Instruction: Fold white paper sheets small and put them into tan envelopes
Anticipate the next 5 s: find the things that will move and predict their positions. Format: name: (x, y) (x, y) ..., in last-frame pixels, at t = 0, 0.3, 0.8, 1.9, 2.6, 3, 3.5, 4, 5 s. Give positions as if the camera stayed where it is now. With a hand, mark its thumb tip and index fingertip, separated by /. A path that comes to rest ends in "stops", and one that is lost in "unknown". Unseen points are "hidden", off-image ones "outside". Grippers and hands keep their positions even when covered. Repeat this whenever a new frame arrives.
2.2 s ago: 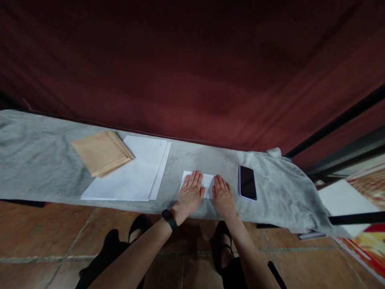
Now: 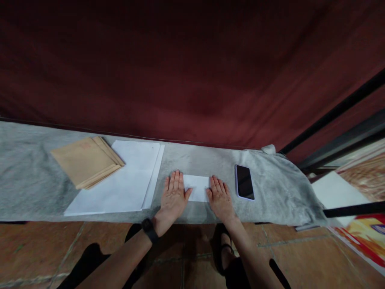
left hand: (191, 189)/(183, 175) (205, 205)/(205, 189) (200, 205)/(200, 188) (192, 189)/(194, 181) (182, 183)/(184, 172) (183, 186)/(189, 175) (206, 204)/(201, 186) (206, 204)/(203, 187) (195, 191)/(193, 178)
right hand: (210, 190)/(211, 179) (208, 186)/(205, 177) (208, 185)/(205, 178) (212, 179)/(213, 178) (209, 186)/(209, 188) (211, 188)/(209, 189) (213, 191)/(212, 193) (214, 188)/(216, 193) (206, 189)/(205, 179)

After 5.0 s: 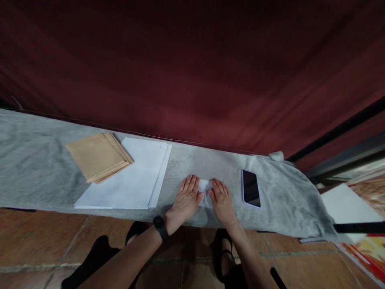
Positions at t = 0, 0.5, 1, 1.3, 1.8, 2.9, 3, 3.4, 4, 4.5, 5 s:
left hand: (200, 192)/(198, 179) (200, 188)/(197, 178) (209, 202)/(205, 184) (202, 199)/(205, 184) (202, 199)/(206, 185) (199, 199)/(194, 182) (200, 199)/(194, 183) (201, 200)/(194, 183) (201, 200)/(194, 183) (195, 199)/(190, 182) (203, 211)/(206, 195)
right hand: (212, 192)/(211, 181) (219, 186)/(214, 181) (216, 183)/(211, 180) (202, 193)/(202, 182) (204, 196)/(205, 184) (211, 199)/(216, 185) (211, 199)/(217, 185) (215, 200)/(220, 186) (204, 206)/(208, 190) (211, 203)/(216, 188) (210, 206)/(212, 190)

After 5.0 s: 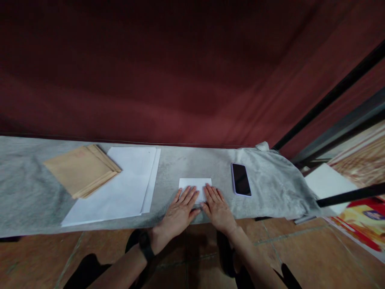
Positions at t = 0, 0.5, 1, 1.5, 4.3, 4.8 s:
folded white paper sheet: (196, 189) (195, 189) (191, 184) (183, 184) (197, 172) (197, 172)
left hand: (197, 209)/(199, 193) (188, 204)/(197, 196) (186, 195)/(193, 193) (173, 180)/(175, 173) unknown
right hand: (203, 203)/(204, 188) (203, 204)/(203, 190) (208, 193)/(202, 190) (206, 176)/(205, 178) (206, 181)/(204, 178) (206, 180)/(203, 175)

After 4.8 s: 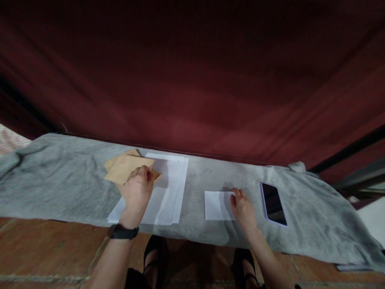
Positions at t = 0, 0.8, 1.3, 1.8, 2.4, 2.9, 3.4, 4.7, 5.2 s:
tan envelope: (128, 170) (199, 186) (210, 201) (219, 201) (218, 200) (223, 203) (225, 205) (219, 204) (184, 188)
left hand: (150, 174)/(149, 175) (220, 210)/(222, 197) (216, 220)/(224, 188) (217, 217)/(225, 188) (218, 214)/(224, 187) (221, 219)/(231, 193) (212, 215)/(222, 190) (211, 216)/(223, 189) (184, 200)/(187, 173)
right hand: (234, 197)/(231, 191) (221, 198)/(218, 197) (234, 200)/(229, 198) (235, 205)/(231, 201) (246, 197)/(240, 196) (240, 203)/(233, 200) (248, 202)/(241, 201) (242, 207)/(236, 204) (232, 206)/(238, 204)

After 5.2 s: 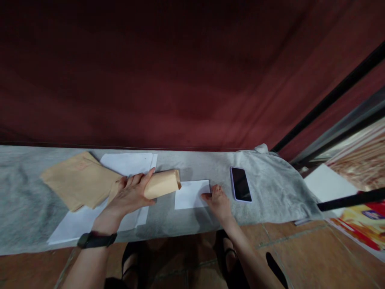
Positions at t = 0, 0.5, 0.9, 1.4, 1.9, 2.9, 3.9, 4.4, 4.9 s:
folded white paper sheet: (192, 194) (209, 174) (201, 185) (204, 186) (207, 189) (209, 182) hidden hidden hidden
tan envelope: (147, 188) (155, 187) (154, 186) (174, 188) (179, 190) (179, 188) (189, 175) (187, 184) (187, 188)
left hand: (152, 199)/(153, 170) (157, 202)/(159, 171) (157, 197)/(160, 168) (175, 200)/(177, 171) (180, 204)/(182, 172) (179, 201)/(182, 172) (192, 195)/(189, 190) (181, 201)/(178, 192) (177, 204)/(174, 187)
right hand: (204, 195)/(209, 192) (218, 179)/(219, 179) (213, 188)/(215, 192) (202, 187)/(200, 193) (201, 190)/(202, 197) (205, 189)/(206, 179) (204, 192)/(205, 186) (200, 197)/(201, 192) (193, 190)/(192, 178)

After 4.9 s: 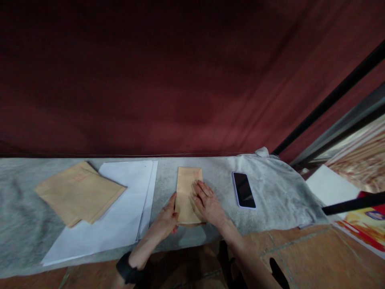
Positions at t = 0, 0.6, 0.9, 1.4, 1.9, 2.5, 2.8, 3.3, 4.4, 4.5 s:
left hand: (180, 214)/(175, 196) (175, 218)/(176, 196) (176, 215)/(176, 196) (173, 200)/(177, 194) (199, 195)/(202, 184) (204, 191)/(205, 179) (199, 204)/(206, 191) (199, 224)/(207, 212) (194, 239)/(206, 215) (195, 239)/(206, 215)
right hand: (196, 198)/(195, 185) (191, 186)/(195, 173) (187, 196)/(190, 180) (183, 220)/(182, 199) (193, 216)/(196, 234) (194, 214)/(200, 232) (201, 202)/(204, 220) (208, 192)/(202, 206) (198, 193)/(199, 179) (198, 196)/(199, 181)

